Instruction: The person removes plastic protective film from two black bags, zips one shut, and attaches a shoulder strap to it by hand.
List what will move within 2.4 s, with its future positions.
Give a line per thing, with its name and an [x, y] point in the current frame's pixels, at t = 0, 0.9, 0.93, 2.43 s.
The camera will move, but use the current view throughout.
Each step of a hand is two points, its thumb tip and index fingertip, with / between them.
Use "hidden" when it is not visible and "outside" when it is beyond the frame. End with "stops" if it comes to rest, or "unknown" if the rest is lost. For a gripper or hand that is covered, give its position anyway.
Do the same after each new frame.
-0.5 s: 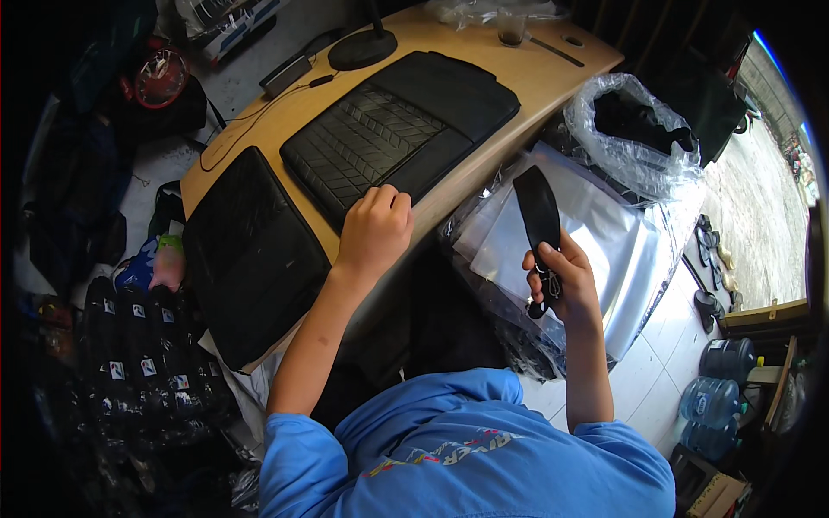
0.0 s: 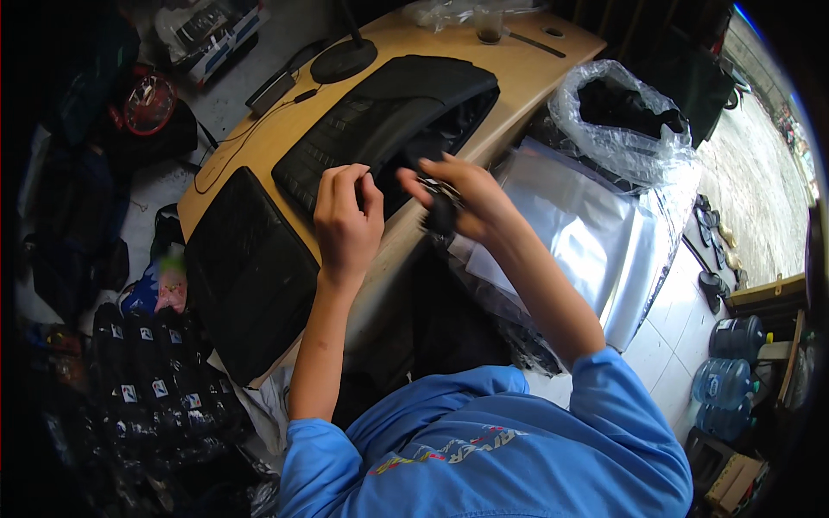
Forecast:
black laptop bag with embossed pattern: [383, 133] [375, 133] [379, 132] [384, 154]
left hand: [367, 173]/[365, 165] [372, 166]/[371, 158] [376, 167]/[376, 159] [363, 259]/[363, 238]
right hand: [428, 154]/[419, 151] [361, 132]/[358, 123] [362, 135]/[358, 126] [510, 124]/[518, 126]

